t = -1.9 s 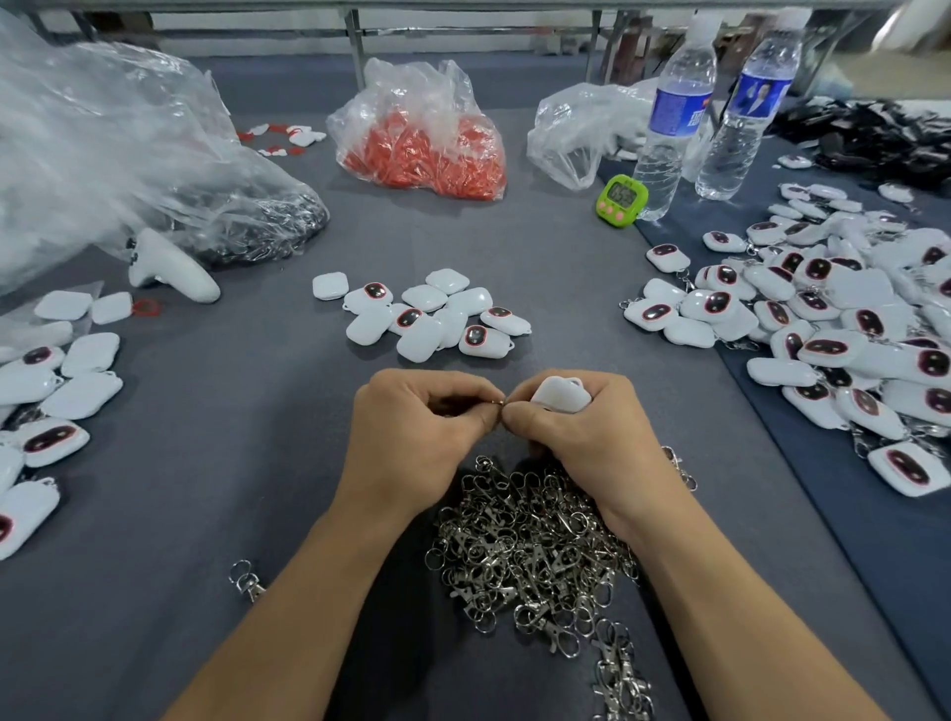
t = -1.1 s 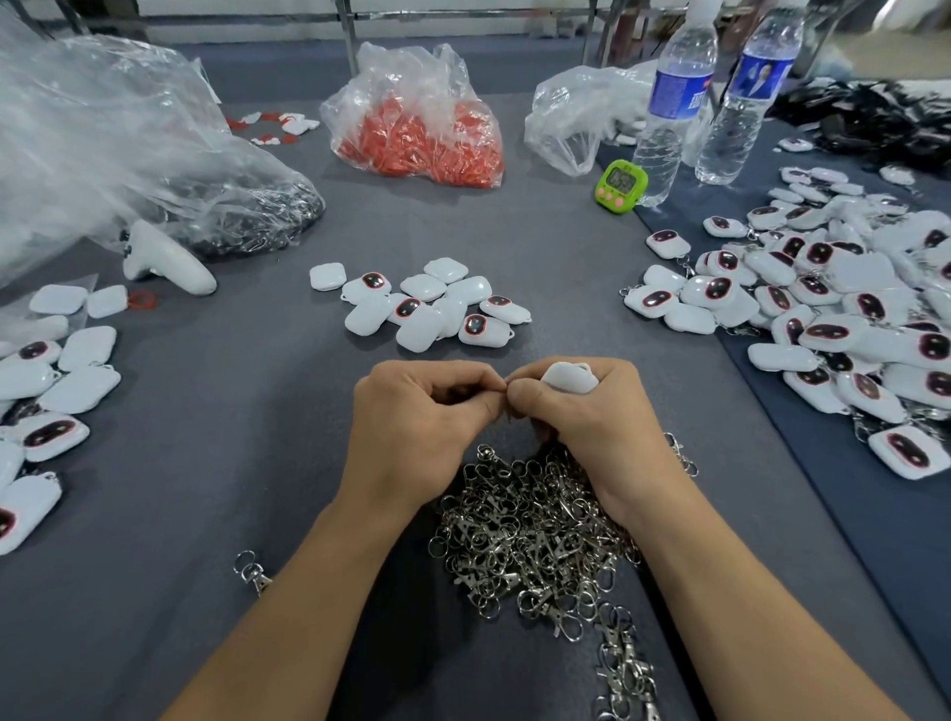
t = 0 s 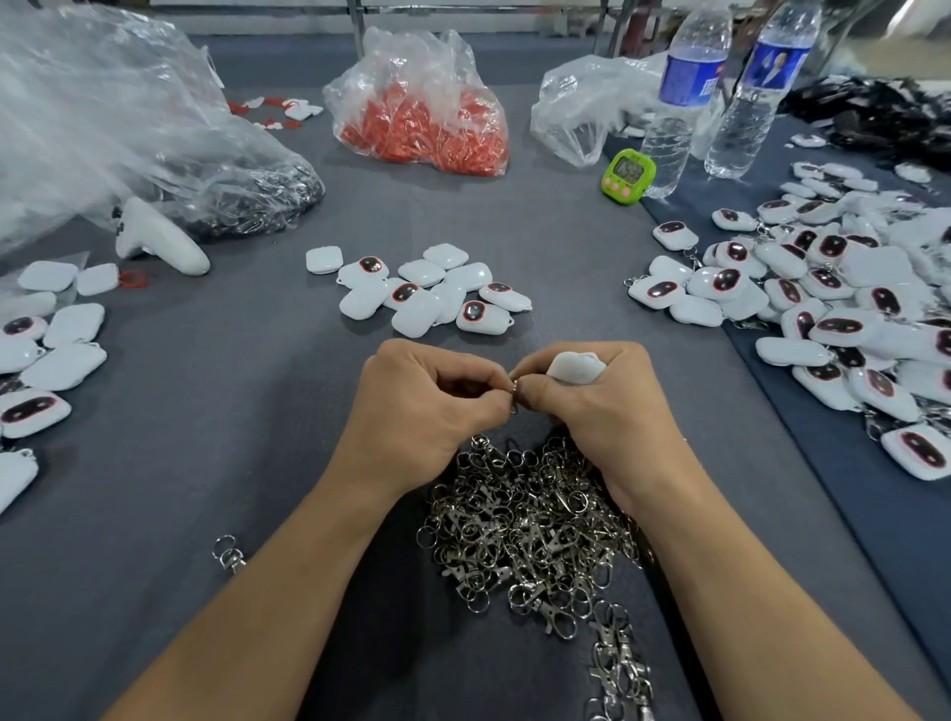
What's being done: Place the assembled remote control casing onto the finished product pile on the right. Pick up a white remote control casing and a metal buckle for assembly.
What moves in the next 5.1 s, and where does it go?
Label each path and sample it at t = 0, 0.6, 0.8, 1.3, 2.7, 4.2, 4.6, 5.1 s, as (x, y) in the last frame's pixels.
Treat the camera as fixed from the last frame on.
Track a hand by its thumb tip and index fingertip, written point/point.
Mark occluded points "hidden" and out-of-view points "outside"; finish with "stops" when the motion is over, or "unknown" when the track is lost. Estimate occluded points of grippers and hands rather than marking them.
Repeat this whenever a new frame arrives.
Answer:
white remote casing with red-rimmed black panel: (575, 367) (517, 362) (530, 354) (520, 379) (529, 374) (526, 383) (549, 354) (529, 375)
metal swivel buckle: (513, 392) (469, 379) (481, 388) (483, 394) (480, 380) (501, 400) (516, 384) (499, 391)
left hand: (509, 393)/(519, 387) (475, 382)/(472, 377) (488, 397)/(490, 380) (489, 401)/(493, 386) (485, 389)/(500, 366) (503, 402)/(483, 433) (521, 373)/(533, 397) (502, 390)/(499, 402)
right hand: (509, 391)/(507, 383) (511, 381)/(509, 370) (524, 359)/(531, 337) (524, 369)/(509, 363) (535, 367)/(516, 356) (523, 354)/(514, 354) (557, 340)/(534, 335) (534, 354)/(518, 351)

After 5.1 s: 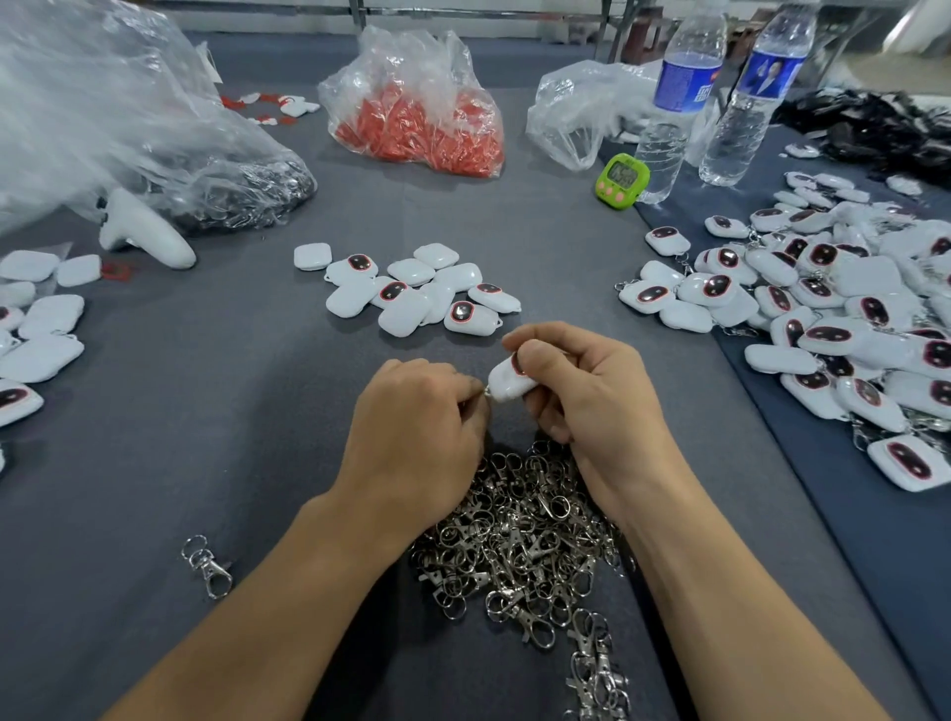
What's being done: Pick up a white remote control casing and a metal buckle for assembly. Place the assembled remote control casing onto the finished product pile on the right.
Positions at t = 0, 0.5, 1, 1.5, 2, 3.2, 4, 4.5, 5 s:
white remote casing with red-rimmed black panel: (513, 376) (532, 355) (536, 362) (531, 378) (525, 401) (807, 263) stops
metal swivel buckle: (484, 392) (467, 375) (488, 384) (502, 403) (507, 433) hidden hidden hidden hidden
white remote casing with red-rimmed black panel: (473, 317) (473, 317) (473, 317) (473, 317) (473, 317) (473, 317) (465, 315) (491, 373) (519, 352)
metal swivel buckle: hidden hidden hidden hidden hidden (518, 411) (438, 373) (455, 373) (464, 375)
left hand: (487, 391)/(484, 404) (494, 375)/(497, 371) (492, 390)/(513, 343) (504, 394)/(513, 385) (502, 445)/(503, 439) (507, 402)/(509, 405) (418, 332)/(418, 311) (451, 375)/(469, 347) (459, 371)/(467, 335)
right hand: (520, 356)/(503, 352) (541, 347)/(534, 337) (547, 343)/(534, 348) (538, 357)/(527, 355) (522, 375)/(511, 366) (564, 357)/(546, 340) (472, 373)/(461, 311) (475, 375)/(489, 357) (501, 339)/(512, 334)

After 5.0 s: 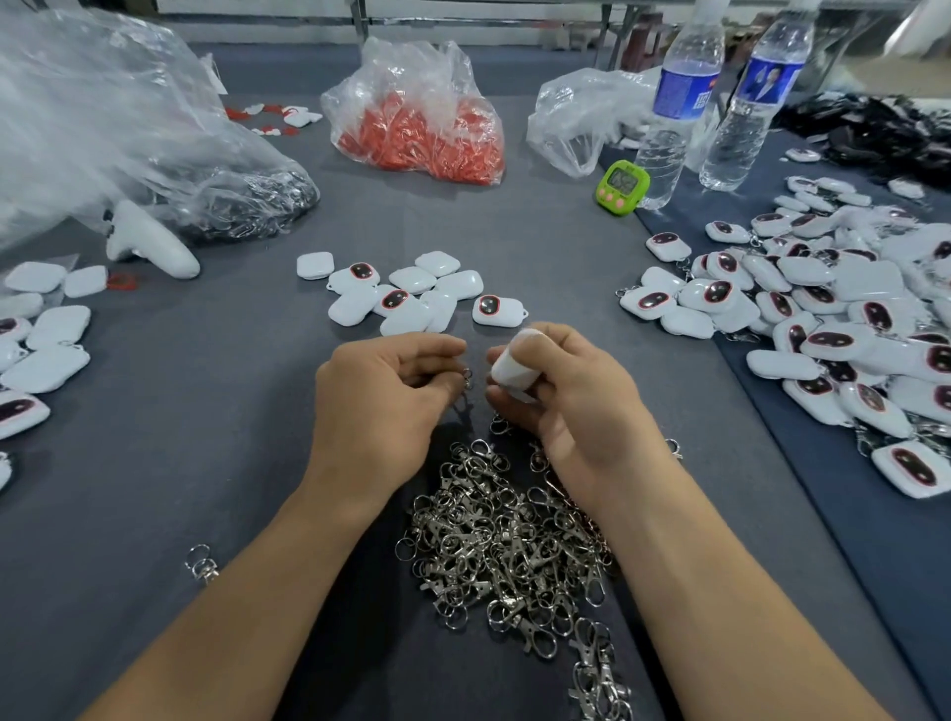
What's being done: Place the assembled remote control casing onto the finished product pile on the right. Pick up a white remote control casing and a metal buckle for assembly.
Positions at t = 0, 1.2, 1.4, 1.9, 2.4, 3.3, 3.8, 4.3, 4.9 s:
white remote casing with red-rimmed black panel: (519, 361) (550, 372) (550, 372) (545, 378) (545, 378) (548, 379) (551, 378) (556, 373) (583, 377)
metal swivel buckle: (465, 384) (487, 391) (488, 389) (490, 383) (480, 386) (482, 384) (483, 386) (478, 379) (443, 393)
left hand: (460, 379)/(467, 344) (482, 388)/(491, 376) (485, 390)/(488, 382) (485, 389)/(494, 377) (475, 390)/(488, 377) (483, 396)/(487, 383) (485, 401)/(490, 386) (469, 391)/(481, 386) (455, 398)/(453, 399)
right hand: (501, 348)/(513, 343) (487, 378)/(483, 367) (486, 379)/(484, 373) (489, 381)/(487, 385) (486, 383)/(483, 384) (484, 378)/(478, 380) (487, 376)/(479, 382) (491, 373)/(479, 372) (546, 386)/(510, 365)

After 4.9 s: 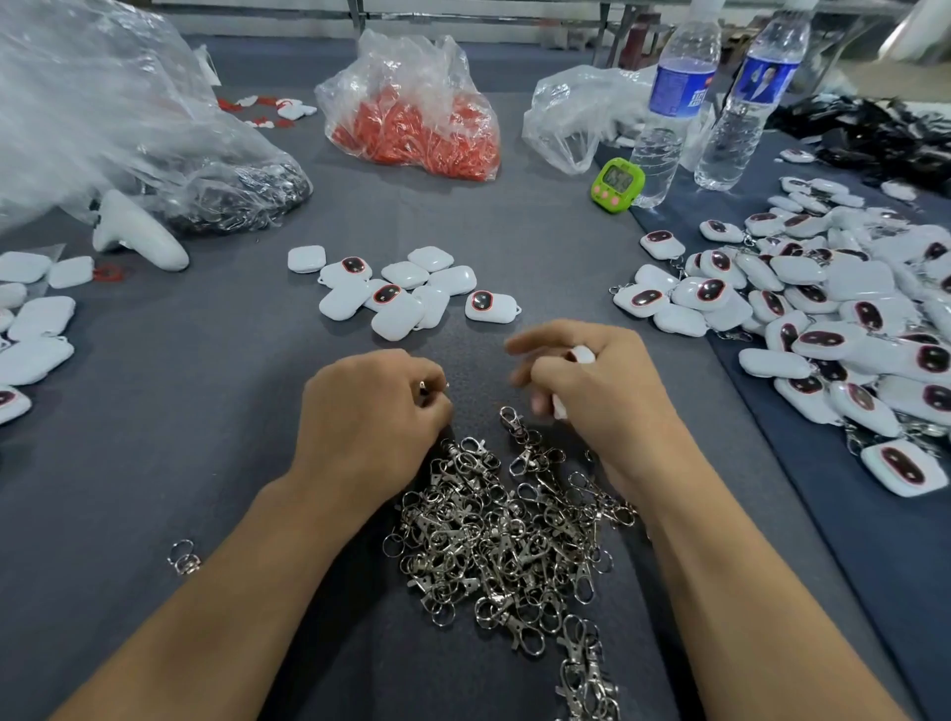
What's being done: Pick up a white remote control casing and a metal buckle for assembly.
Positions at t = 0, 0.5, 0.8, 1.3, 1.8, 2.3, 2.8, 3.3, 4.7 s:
white remote casing with red-rimmed black panel: (574, 372) (513, 380) (494, 369) (488, 379) (489, 379) (491, 373) (489, 376) (487, 384) (506, 357)
metal swivel buckle: (434, 388) (447, 400) (447, 400) (455, 400) (458, 403) (460, 404) (460, 405) (443, 405) (475, 387)
left hand: (447, 393)/(444, 394) (455, 413)/(463, 410) (459, 412)/(464, 408) (458, 410)/(467, 400) (459, 410)/(468, 401) (458, 411)/(464, 407) (461, 412)/(467, 405) (465, 410)/(471, 402) (480, 381)/(482, 394)
right hand: (537, 381)/(501, 360) (520, 348)/(488, 355) (492, 356)/(498, 354) (488, 364)/(488, 366) (491, 362)/(486, 368) (495, 352)/(491, 362) (492, 353)/(487, 360) (493, 359)/(490, 363) (517, 335)/(509, 344)

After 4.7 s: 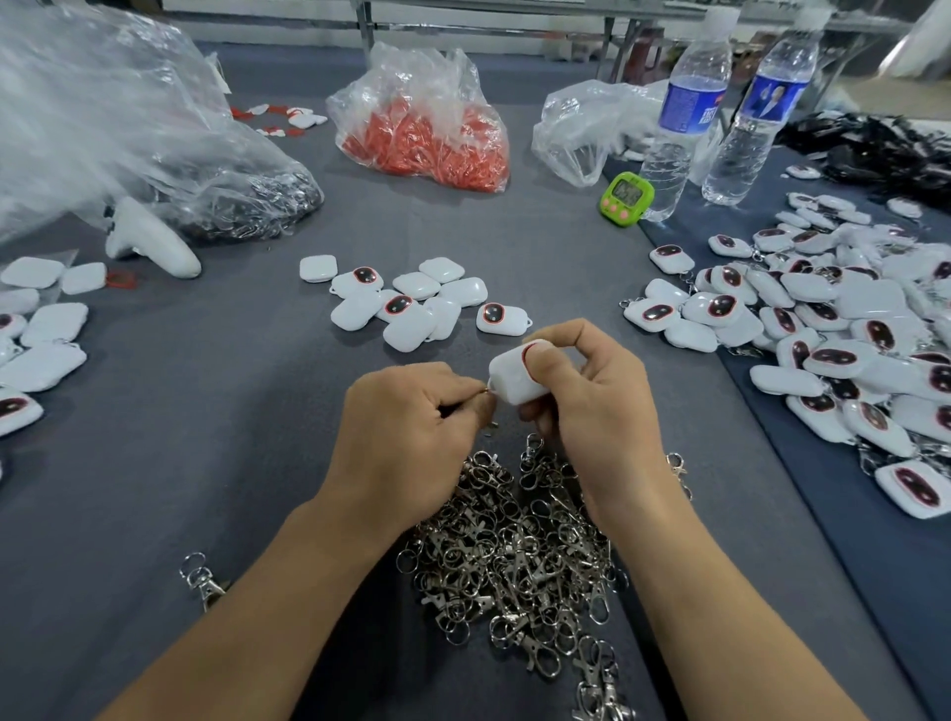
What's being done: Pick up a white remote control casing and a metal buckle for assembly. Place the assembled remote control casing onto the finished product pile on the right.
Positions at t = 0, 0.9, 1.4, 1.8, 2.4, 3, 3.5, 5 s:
white remote casing with red-rimmed black panel: (520, 372) (505, 371) (528, 363) (530, 375) (540, 377) (521, 355) (489, 383) hidden
metal swivel buckle: (489, 401) (476, 390) (494, 378) (474, 391) (507, 393) (490, 389) hidden hidden
left hand: (495, 395)/(496, 409) (471, 397)/(462, 424) (504, 383)/(511, 379) (489, 394)/(495, 377) (485, 396)/(500, 384) (499, 374)/(510, 365) (450, 439)/(453, 445) (554, 483)/(556, 436)
right hand: (531, 349)/(524, 359) (505, 355)/(511, 358) (540, 346)/(525, 350) (540, 355)/(530, 356) (543, 361)/(532, 366) (533, 333)/(522, 330) (482, 380)/(490, 380) (528, 353)/(529, 316)

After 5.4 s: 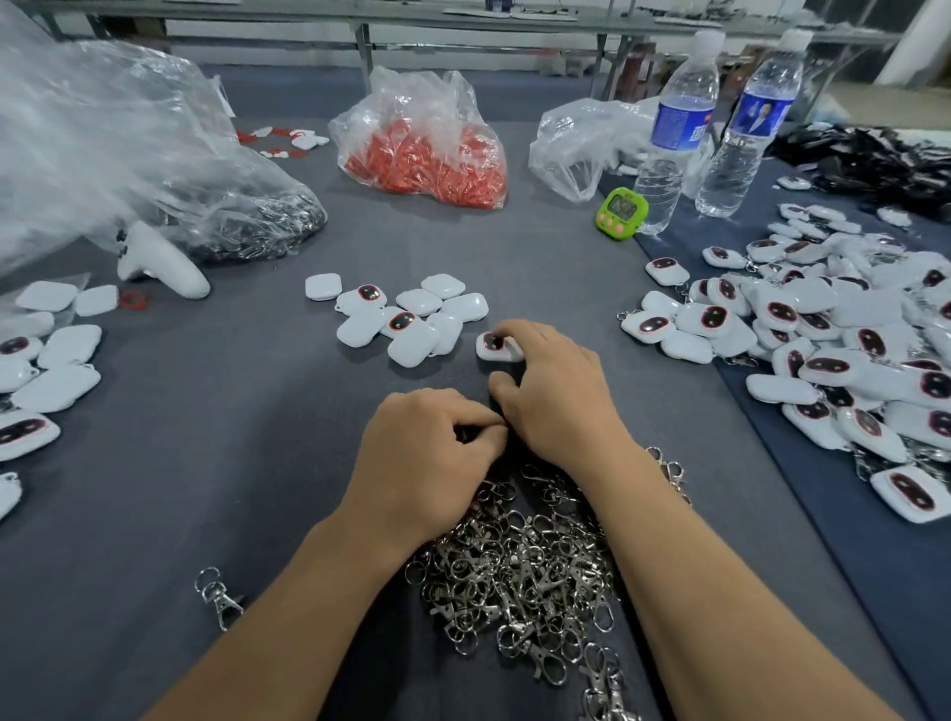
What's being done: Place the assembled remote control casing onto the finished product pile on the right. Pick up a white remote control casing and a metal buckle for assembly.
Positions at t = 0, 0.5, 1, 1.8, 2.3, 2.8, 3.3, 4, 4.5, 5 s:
white remote casing with red-rimmed black panel: (499, 346) (563, 369) (575, 427) (560, 417) (551, 412) (563, 408) (568, 410) (586, 405) (580, 408) (578, 409)
metal swivel buckle: hidden (471, 384) (484, 404) (490, 396) (489, 407) (499, 400) (498, 404) (515, 417) (513, 422) (506, 416)
left hand: (504, 426)/(514, 421) (474, 399)/(466, 378) (484, 425)/(483, 397) (484, 392)/(489, 378) (477, 390)/(487, 382) (490, 400)/(504, 379) (487, 404)/(497, 391) (508, 416)/(515, 403) (511, 426)/(515, 416) (503, 433)/(512, 430)
right hand: (499, 374)/(493, 339) (580, 349)/(546, 366) (520, 401)/(558, 404) (491, 388)/(502, 416) (482, 414)/(493, 415) (502, 403)/(504, 409) (499, 409)/(504, 407) (515, 405)/(514, 404) (510, 420)/(499, 405) (506, 409)/(497, 398)

